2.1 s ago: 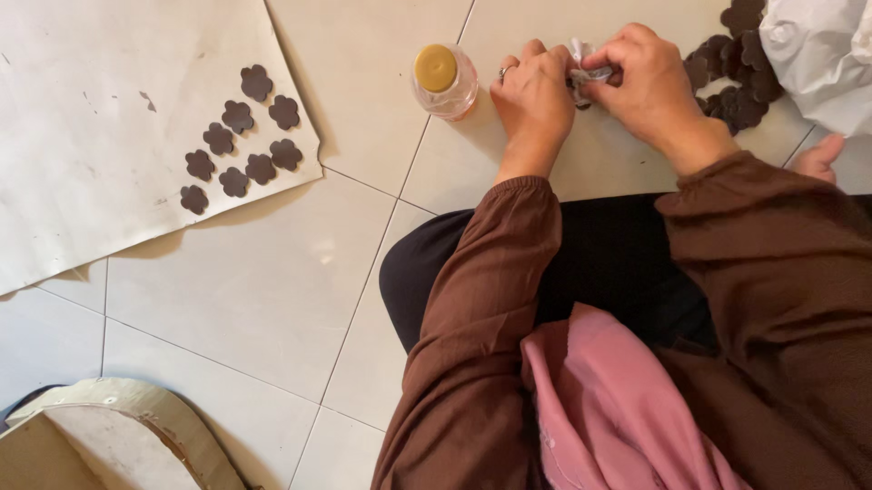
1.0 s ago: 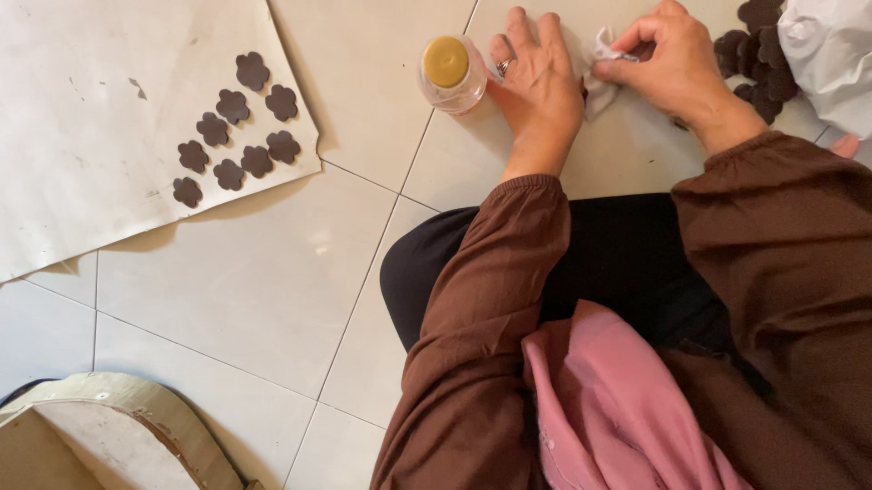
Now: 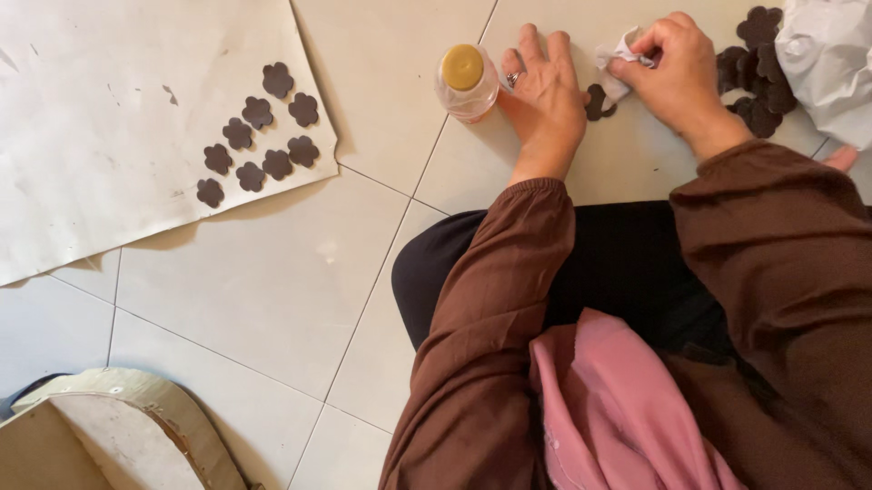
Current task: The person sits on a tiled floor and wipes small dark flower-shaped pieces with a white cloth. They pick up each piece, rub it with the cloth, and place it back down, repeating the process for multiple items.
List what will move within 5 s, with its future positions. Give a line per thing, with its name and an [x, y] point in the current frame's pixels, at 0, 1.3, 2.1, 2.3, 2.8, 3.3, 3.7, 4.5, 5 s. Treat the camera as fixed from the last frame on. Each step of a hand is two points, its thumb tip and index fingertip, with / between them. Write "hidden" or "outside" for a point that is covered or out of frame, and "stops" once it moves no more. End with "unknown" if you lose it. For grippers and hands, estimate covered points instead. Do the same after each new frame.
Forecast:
white cloth: [620, 63] [620, 61] [654, 20] [606, 74] [604, 73] [662, 22] [618, 55] [606, 73] [604, 76]
dark flower-shaped piece: [598, 102] [598, 102] [591, 84] [583, 86] [589, 90] [594, 84] [592, 87] [585, 84] [586, 82]
left hand: [578, 106]/[562, 44] [578, 104]/[563, 44] [569, 76]/[564, 77] [577, 82]/[575, 56] [575, 81]/[586, 54] [589, 94]/[589, 71] [580, 79]/[564, 83] [583, 79]/[563, 79] [581, 75]/[564, 74]
right hand: [613, 68]/[638, 61] [614, 71]/[640, 64] [672, 0]/[678, 9] [609, 78]/[634, 68] [602, 91]/[629, 81] [669, 14]/[685, 18] [623, 56]/[642, 44] [607, 91]/[627, 88] [599, 96]/[621, 93]

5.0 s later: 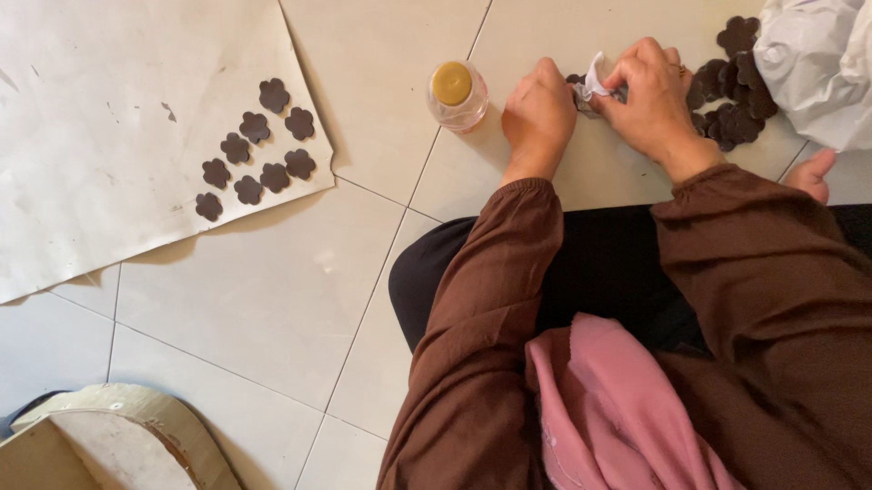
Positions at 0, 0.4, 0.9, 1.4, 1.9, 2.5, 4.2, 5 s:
white cloth: [593, 84] [617, 75] [597, 77] [613, 58] [662, 22] [586, 76] [597, 115] [572, 123]
dark flower-shaped piece: [575, 90] [578, 87] [573, 88] [575, 91] [625, 41] [625, 41] [625, 41] [579, 134]
left hand: [570, 83]/[553, 83] [569, 81]/[551, 78] [569, 80]/[552, 81] [568, 84]/[551, 84] [585, 91]/[582, 87] [570, 97]/[566, 74] unknown
right hand: [588, 104]/[609, 100] [608, 89]/[632, 80] [594, 86]/[616, 82] [602, 74]/[627, 68] [664, 13]/[675, 20] [588, 92]/[603, 85] [589, 114]/[588, 100] [584, 120]/[578, 114]

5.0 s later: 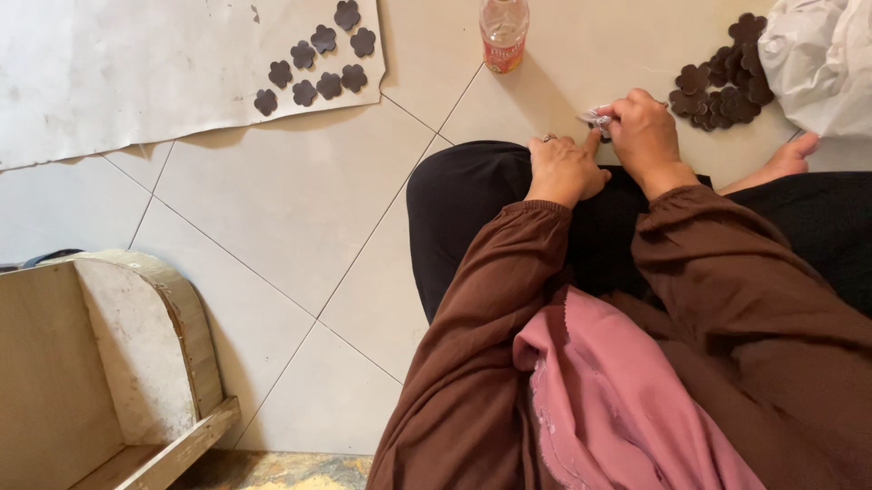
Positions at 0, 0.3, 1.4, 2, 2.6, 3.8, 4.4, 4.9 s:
white cloth: [597, 121] [599, 120] [692, 62] [663, 72] [709, 54] [692, 82] [675, 84] [689, 71]
dark flower-shaped piece: [601, 132] [601, 131] [605, 132] [629, 87] [656, 92] [647, 88] [632, 75] [631, 81]
left hand: [609, 174]/[595, 129] [608, 175]/[597, 132] [609, 124]/[608, 107] [654, 105]/[660, 80] [661, 102]/[668, 71] [655, 105]/[664, 74] [631, 95]/[642, 68] [624, 96]/[641, 72]
right hand: [608, 120]/[604, 114] [613, 118]/[608, 113] [707, 60]/[711, 61] [672, 83]/[669, 56] [733, 57]/[711, 59] [711, 69]/[708, 61] [685, 67]/[690, 61] [696, 60]/[701, 46]

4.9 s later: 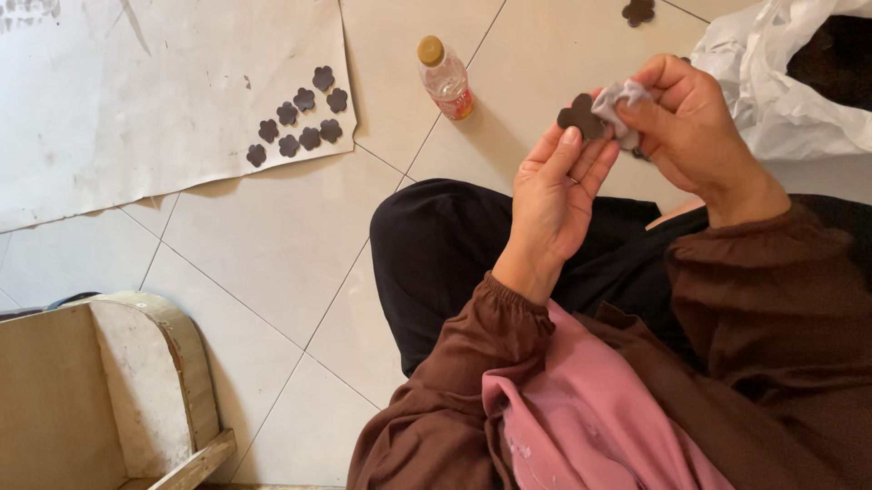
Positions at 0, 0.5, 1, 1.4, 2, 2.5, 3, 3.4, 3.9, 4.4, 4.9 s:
white cloth: [623, 109] [629, 104] [603, 128] [621, 100] [619, 105] [594, 131] [581, 130] [557, 146] [579, 121] [544, 160] [604, 114]
dark flower-shaped piece: [582, 118] [585, 125] [584, 120] [601, 134] [608, 140] [579, 142] [558, 134] [554, 123] [562, 121] [554, 130] [559, 129]
left hand: [569, 133]/[584, 111] [567, 138]/[586, 120] [580, 140]/[583, 109] [587, 144]/[596, 117] [596, 149]/[601, 121] [577, 148]/[585, 122] [544, 139]/[564, 118] [533, 148]/[552, 120] [511, 136]/[555, 107] [509, 149]/[545, 122] [546, 140]/[546, 112]
right hand: [627, 99]/[631, 87] [628, 92]/[633, 83] [597, 116]/[614, 115] [627, 78]/[639, 83] [611, 89]/[634, 88] [577, 118]/[591, 111] [559, 152]/[564, 124] [553, 141]/[554, 134] [574, 120]/[573, 104] [549, 157]/[542, 144] [626, 99]/[605, 95]

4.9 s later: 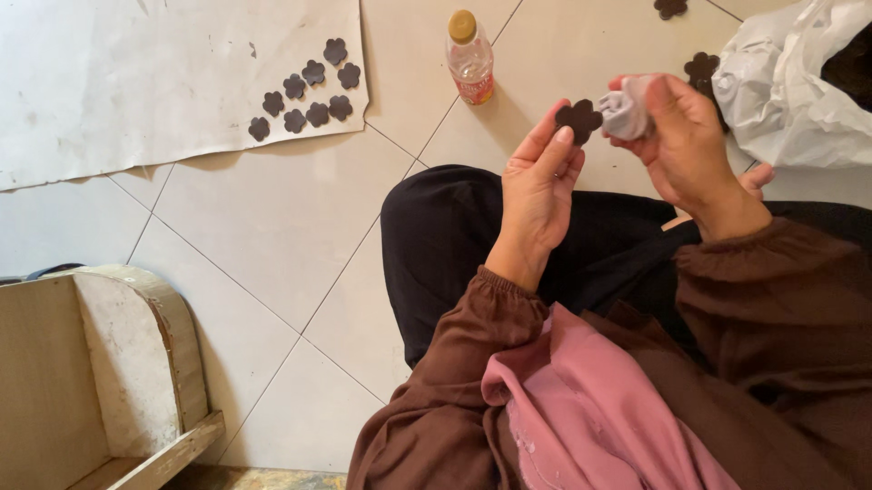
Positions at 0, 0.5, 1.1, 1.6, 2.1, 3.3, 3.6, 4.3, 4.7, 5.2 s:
white cloth: [625, 109] [626, 109] [622, 116] [614, 136] [591, 118] [595, 162] [628, 119] [611, 167] [598, 115] [584, 185]
dark flower-shaped piece: [578, 121] [595, 132] [584, 130] [579, 135] [567, 123] [578, 124] [573, 117] [584, 121] [595, 116] [605, 123]
left hand: [564, 132]/[565, 104] [587, 147]/[579, 125] [581, 145]/[570, 130] [590, 143]/[589, 131] [561, 133]/[575, 127] [550, 138]/[581, 109] [550, 130]/[582, 105] [555, 124]/[595, 105] [547, 117]/[608, 109] [539, 117]/[600, 104]
right hand: [650, 95]/[628, 89] [610, 110]/[613, 129] [597, 120]/[610, 134] [610, 110]/[614, 139] [590, 126]/[591, 115] [574, 159]/[573, 149] [624, 111]/[626, 104] [575, 171]/[572, 163] [602, 119]/[602, 104] [592, 164]/[585, 152]

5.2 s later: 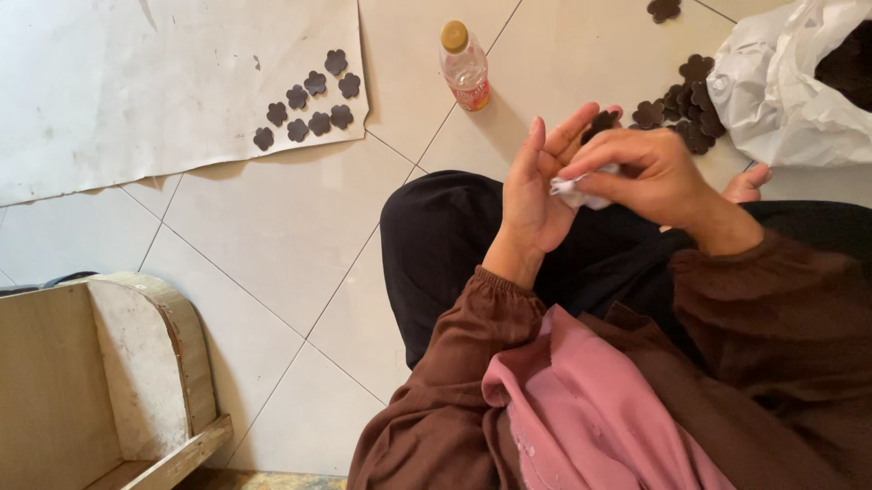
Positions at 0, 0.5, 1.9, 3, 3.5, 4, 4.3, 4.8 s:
white cloth: [582, 188] [624, 137] [686, 92] [628, 140] [621, 145] [664, 95] [639, 111] [623, 128]
dark flower-shaped piece: [602, 127] hidden [635, 152] [615, 165] [605, 163] [598, 136] [590, 139] [585, 136]
left hand: [536, 122]/[597, 108] [615, 160]/[631, 131] [624, 170]/[651, 159] [603, 170]/[621, 163] [599, 166]/[613, 170] [584, 150]/[609, 127] [584, 149]/[596, 134] [581, 149]/[580, 135]
right hand: [589, 168]/[581, 155] [621, 136]/[620, 120] [685, 68]/[684, 65] [613, 128]/[631, 121] [604, 138]/[615, 129] [664, 66]/[661, 72] [639, 95]/[631, 81] [596, 124]/[596, 128]

